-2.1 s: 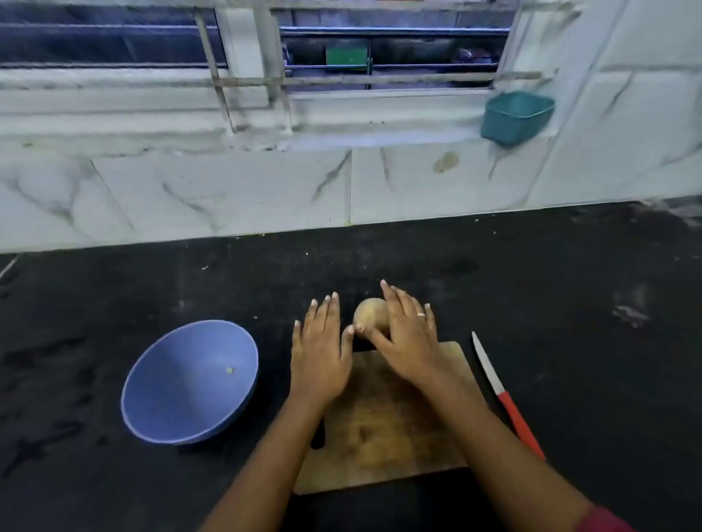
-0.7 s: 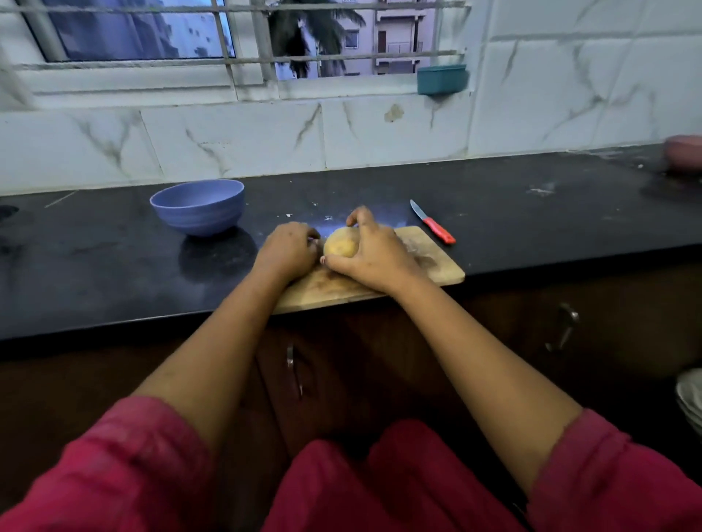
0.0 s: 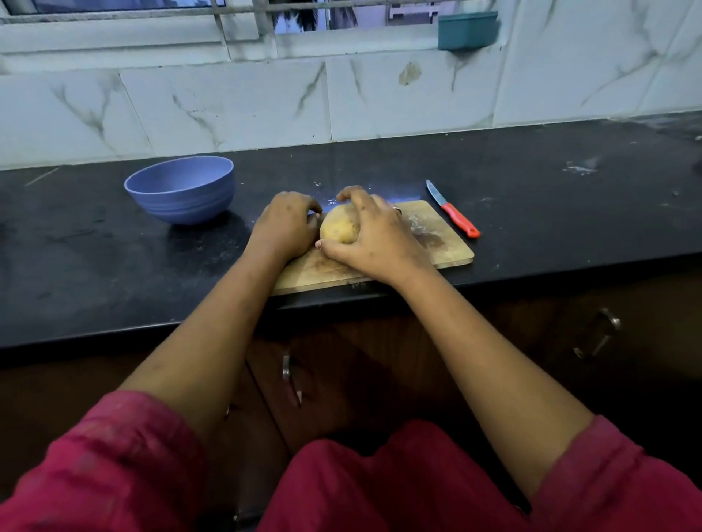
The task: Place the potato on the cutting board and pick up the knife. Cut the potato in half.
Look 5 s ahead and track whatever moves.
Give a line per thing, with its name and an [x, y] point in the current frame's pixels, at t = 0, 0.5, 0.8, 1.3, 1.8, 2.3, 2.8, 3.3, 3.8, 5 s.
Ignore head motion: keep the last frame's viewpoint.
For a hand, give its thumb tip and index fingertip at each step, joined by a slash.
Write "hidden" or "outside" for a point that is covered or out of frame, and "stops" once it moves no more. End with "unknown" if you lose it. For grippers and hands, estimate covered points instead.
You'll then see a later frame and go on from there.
potato: [341, 225] [345, 228] [345, 228] [345, 228] [352, 228] [349, 225] [365, 226] stops
red-handled knife: [452, 211] [452, 211] [452, 211] [440, 194] [448, 202] [377, 212] [387, 220] [371, 214] [367, 216] [386, 235]
blue plastic bowl: [181, 189] [181, 189] [245, 169] [274, 171] [264, 177] stops
left hand: [310, 213]/[319, 214] [221, 198]/[197, 181] [249, 174]/[252, 180] [275, 178]/[269, 187] [348, 223]/[333, 196] [360, 239]/[341, 203] [371, 236]/[355, 200] [369, 235]/[351, 206] [363, 235]/[351, 206] [372, 232]/[353, 197]
right hand: [317, 243]/[339, 199] [328, 227]/[363, 171] [355, 204]/[381, 172] [442, 212]/[435, 206] [453, 202]/[458, 192] [383, 220]/[369, 209] [395, 233]/[378, 213] [403, 250]/[397, 235] [380, 252]/[378, 245] [406, 267]/[398, 257]

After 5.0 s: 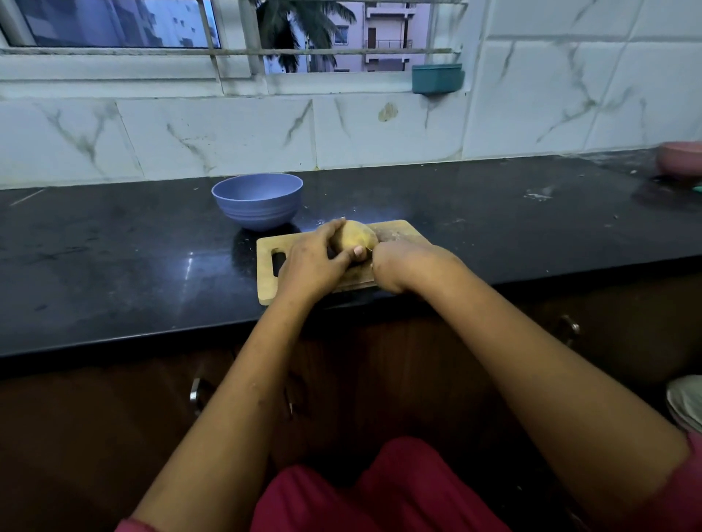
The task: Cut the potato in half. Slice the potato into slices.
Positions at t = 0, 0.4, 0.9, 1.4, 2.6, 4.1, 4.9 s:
potato: [355, 240] [356, 240] [347, 242] [345, 245] [342, 247] [348, 251] [349, 251]
potato half: hidden hidden [365, 235] [361, 234] [386, 230] stops
red-handled knife: [372, 251] [385, 232] [404, 204] [366, 209] [402, 201] [368, 237] [362, 252]
left hand: [361, 247]/[342, 217] [359, 248]/[340, 219] [361, 252]/[336, 224] [367, 254]/[338, 223] [364, 255]/[328, 229] [348, 241]/[345, 228] [349, 246]/[342, 223]
right hand: [392, 278]/[384, 270] [391, 279]/[385, 272] [399, 216]/[413, 230] [344, 220]/[371, 234] [386, 219]/[409, 219] [378, 249]/[380, 252] [374, 279]/[370, 271]

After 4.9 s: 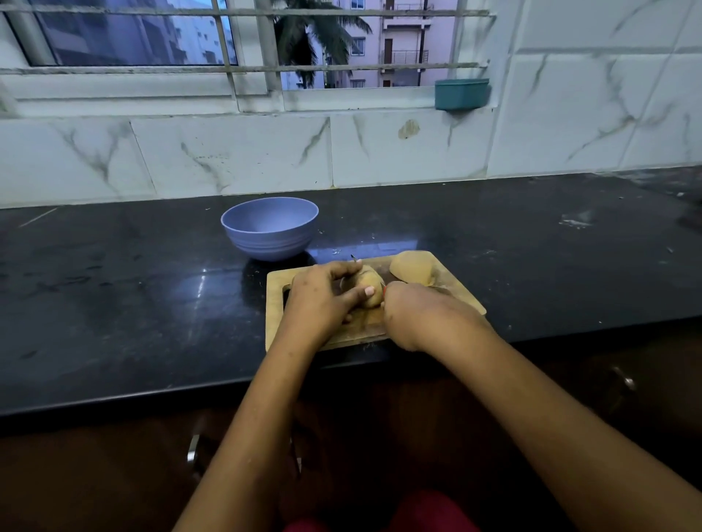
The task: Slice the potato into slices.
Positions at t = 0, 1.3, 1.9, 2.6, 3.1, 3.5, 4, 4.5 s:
red-handled knife: [383, 294] [389, 275] [383, 283] [393, 296] [401, 307] [392, 283] [381, 287] [372, 282]
right hand: [396, 327]/[392, 314] [402, 298]/[403, 303] [398, 326]/[398, 306] [402, 332]/[401, 327] [405, 315]/[416, 336] [395, 288]/[399, 292] [398, 295]/[393, 294] [393, 291]/[384, 283]

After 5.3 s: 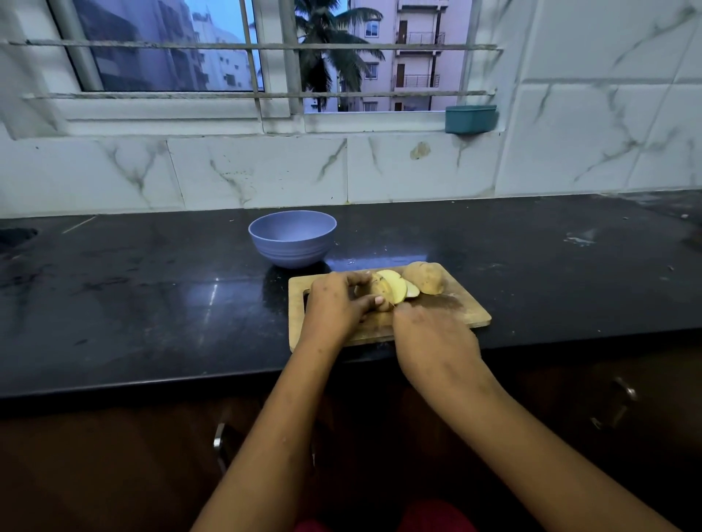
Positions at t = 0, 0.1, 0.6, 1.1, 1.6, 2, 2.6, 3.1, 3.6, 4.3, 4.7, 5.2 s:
red-handled knife: [393, 308] [396, 311] [404, 304] [400, 289] [391, 292] [383, 287] [387, 309] [390, 307] [393, 305] [408, 294] [403, 302] [412, 300]
left hand: [384, 298]/[370, 274] [381, 298]/[368, 273] [384, 296]/[370, 270] [380, 297]/[367, 270] [378, 297]/[368, 273] [375, 298]/[369, 274] [377, 300]/[368, 277] [378, 298]/[367, 272] [382, 292]/[375, 270] [383, 297]/[380, 272] [384, 298]/[376, 272] [355, 300]/[369, 280]
right hand: [412, 324]/[401, 315] [420, 335]/[410, 318] [414, 305]/[417, 311] [413, 294]/[408, 287] [407, 302]/[401, 291] [403, 298]/[392, 290] [400, 316]/[391, 309] [401, 323]/[396, 311] [409, 308]/[403, 307] [416, 294]/[419, 290] [415, 306]/[414, 299] [416, 299]/[421, 308]

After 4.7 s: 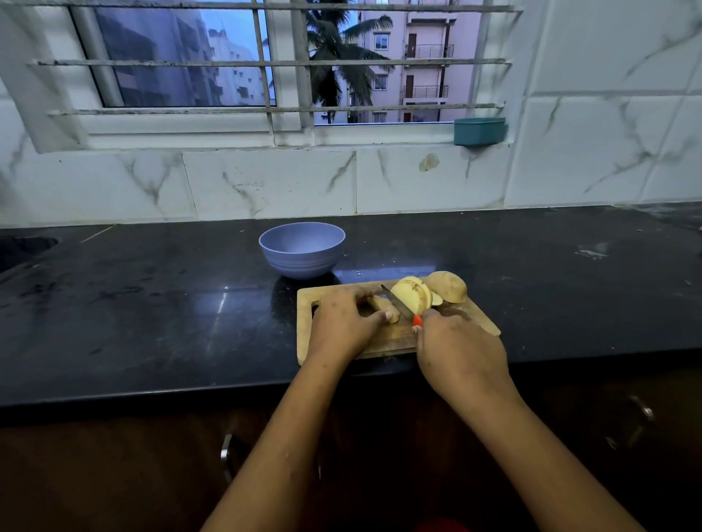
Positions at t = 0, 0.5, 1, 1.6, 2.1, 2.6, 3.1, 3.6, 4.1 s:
red-handled knife: [411, 316] [420, 315] [418, 325] [396, 317] [379, 300] [394, 321] [417, 318] [395, 314] [378, 302]
left hand: [392, 311]/[384, 285] [363, 313]/[378, 293] [384, 308]/[375, 299] [376, 313]/[368, 296] [377, 313]/[372, 300] [379, 312]/[370, 298] [379, 310]/[368, 296] [376, 311]/[369, 298] [375, 311]/[369, 301]
right hand: [423, 320]/[422, 313] [424, 314]/[430, 322] [423, 322]/[433, 338] [407, 321]/[407, 309] [404, 316]/[396, 304] [410, 328]/[397, 306] [419, 317]/[428, 344] [404, 323]/[408, 328] [398, 318]/[395, 309]

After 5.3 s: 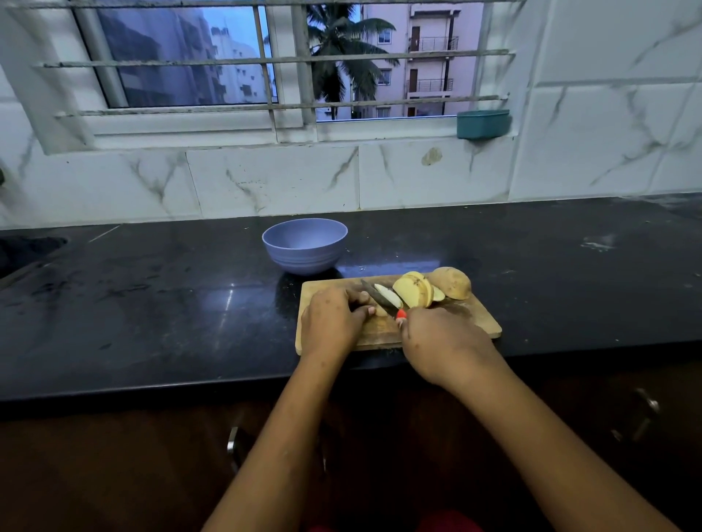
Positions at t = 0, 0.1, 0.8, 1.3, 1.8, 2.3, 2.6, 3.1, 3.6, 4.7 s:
red-handled knife: [395, 312] [393, 311] [371, 296] [405, 317] [401, 311] [419, 300] [389, 313] [380, 310] [366, 301] [393, 318]
left hand: [371, 305]/[370, 299] [370, 306]/[370, 301] [364, 303]/[372, 300] [359, 302]/[360, 304] [358, 306]/[364, 304] [358, 303]/[366, 300] [358, 305]/[363, 303] [356, 307]/[362, 311] [358, 309]/[363, 318] [361, 308]/[366, 309]
right hand: [404, 322]/[407, 332] [405, 325]/[406, 328] [393, 323]/[391, 320] [417, 325]/[424, 346] [404, 312]/[413, 336] [427, 295]/[447, 326] [398, 317]/[405, 317] [400, 320]/[393, 320] [387, 315]/[378, 313] [401, 313]/[406, 317]

